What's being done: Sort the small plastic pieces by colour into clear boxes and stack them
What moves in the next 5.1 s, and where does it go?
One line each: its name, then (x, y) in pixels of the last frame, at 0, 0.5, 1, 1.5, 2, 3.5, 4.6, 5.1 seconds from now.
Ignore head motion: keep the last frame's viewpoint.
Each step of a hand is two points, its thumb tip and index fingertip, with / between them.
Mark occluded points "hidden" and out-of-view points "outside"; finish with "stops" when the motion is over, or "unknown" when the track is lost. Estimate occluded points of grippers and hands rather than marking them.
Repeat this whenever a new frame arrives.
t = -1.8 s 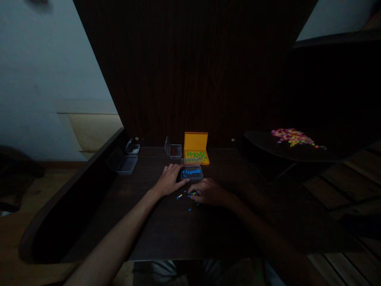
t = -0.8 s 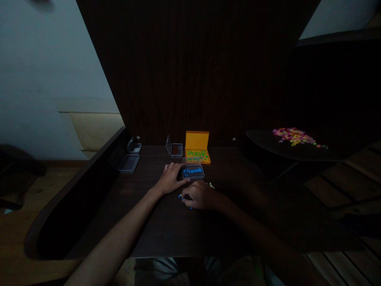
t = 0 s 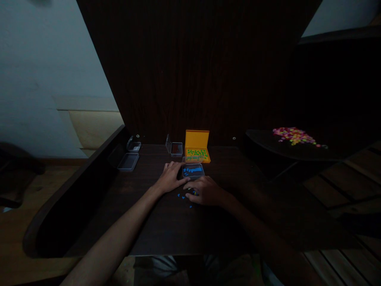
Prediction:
right hand: (188, 198)/(184, 190) (186, 202)/(181, 195) (186, 197)/(186, 197) (190, 197)/(187, 195) (189, 198)/(188, 197) (185, 199)/(185, 197) (202, 173)/(200, 174) (204, 173)/(198, 176)

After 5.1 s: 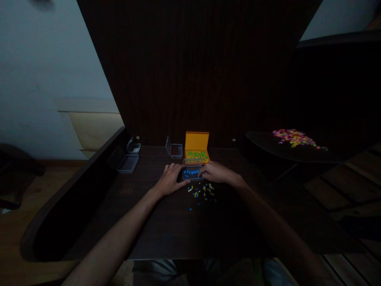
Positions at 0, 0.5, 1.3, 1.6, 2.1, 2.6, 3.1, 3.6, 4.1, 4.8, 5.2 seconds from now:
right hand: (204, 175)/(198, 178) (204, 177)/(197, 180) (205, 182)/(202, 180) (204, 182)/(202, 180) (199, 176)/(196, 176) (201, 173)/(195, 175) (204, 173)/(196, 175) (204, 188)/(200, 188) (197, 198)/(196, 198) (200, 199)/(199, 199) (199, 197)/(199, 197)

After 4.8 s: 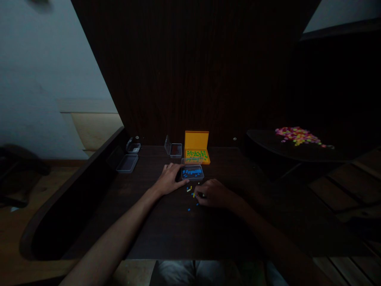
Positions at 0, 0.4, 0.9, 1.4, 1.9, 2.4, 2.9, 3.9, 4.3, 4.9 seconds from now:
right hand: (199, 199)/(198, 199) (199, 197)/(198, 197) (197, 185)/(195, 186) (190, 177)/(188, 179) (189, 176)/(187, 178) (188, 176)/(184, 176) (188, 176)/(185, 176) (188, 176)/(186, 175) (187, 175)/(183, 172) (187, 175)/(183, 172)

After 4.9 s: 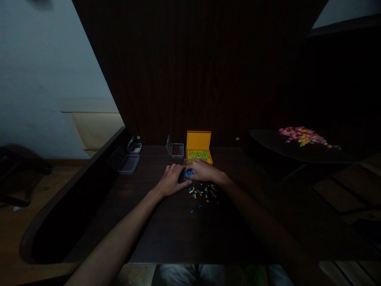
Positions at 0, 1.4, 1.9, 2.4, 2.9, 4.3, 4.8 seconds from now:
right hand: (189, 176)/(185, 173) (201, 192)/(197, 191) (201, 192)/(197, 190) (201, 193)/(199, 190) (201, 181)/(198, 179) (201, 174)/(195, 176) (196, 175)/(190, 177)

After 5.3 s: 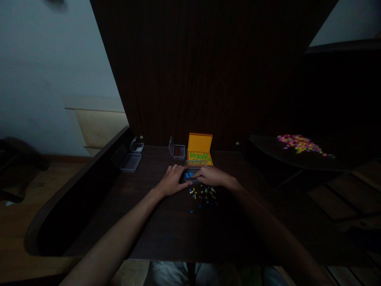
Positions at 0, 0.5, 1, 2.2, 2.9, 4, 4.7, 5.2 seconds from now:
left hand: (192, 183)/(189, 171) (192, 183)/(189, 171) (192, 183)/(189, 170) (188, 183)/(189, 166) (190, 178)/(188, 162) (192, 182)/(190, 165) (190, 192)/(194, 189) (192, 199)/(192, 201)
right hand: (198, 178)/(190, 180) (197, 178)/(190, 178) (197, 178)/(191, 178) (196, 190)/(193, 191) (196, 190)/(195, 192) (201, 175)/(198, 176) (199, 176)/(196, 177) (208, 180)/(205, 181)

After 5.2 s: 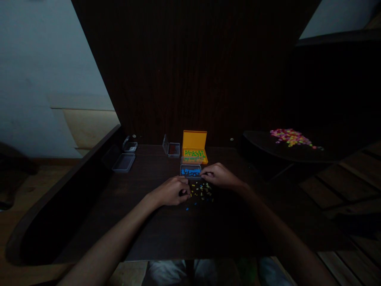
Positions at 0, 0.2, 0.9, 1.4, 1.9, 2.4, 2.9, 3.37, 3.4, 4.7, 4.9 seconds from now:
left hand: (188, 196)/(188, 198) (188, 196)/(187, 198) (185, 188)/(187, 190) (183, 175)/(184, 174) (182, 173)/(185, 171) (184, 172)/(187, 174) (185, 174)/(189, 175) (187, 174)/(190, 174) (186, 173)/(190, 173) (192, 201)/(195, 202) (194, 199)/(196, 200)
right hand: (203, 177)/(200, 178) (205, 180)/(202, 181) (203, 186)/(199, 187) (203, 186)/(199, 187) (203, 186)/(199, 187) (203, 186)/(200, 188) (203, 186)/(199, 188) (203, 186)/(199, 188) (203, 186)/(200, 188) (204, 186)/(202, 188) (205, 186)/(203, 188)

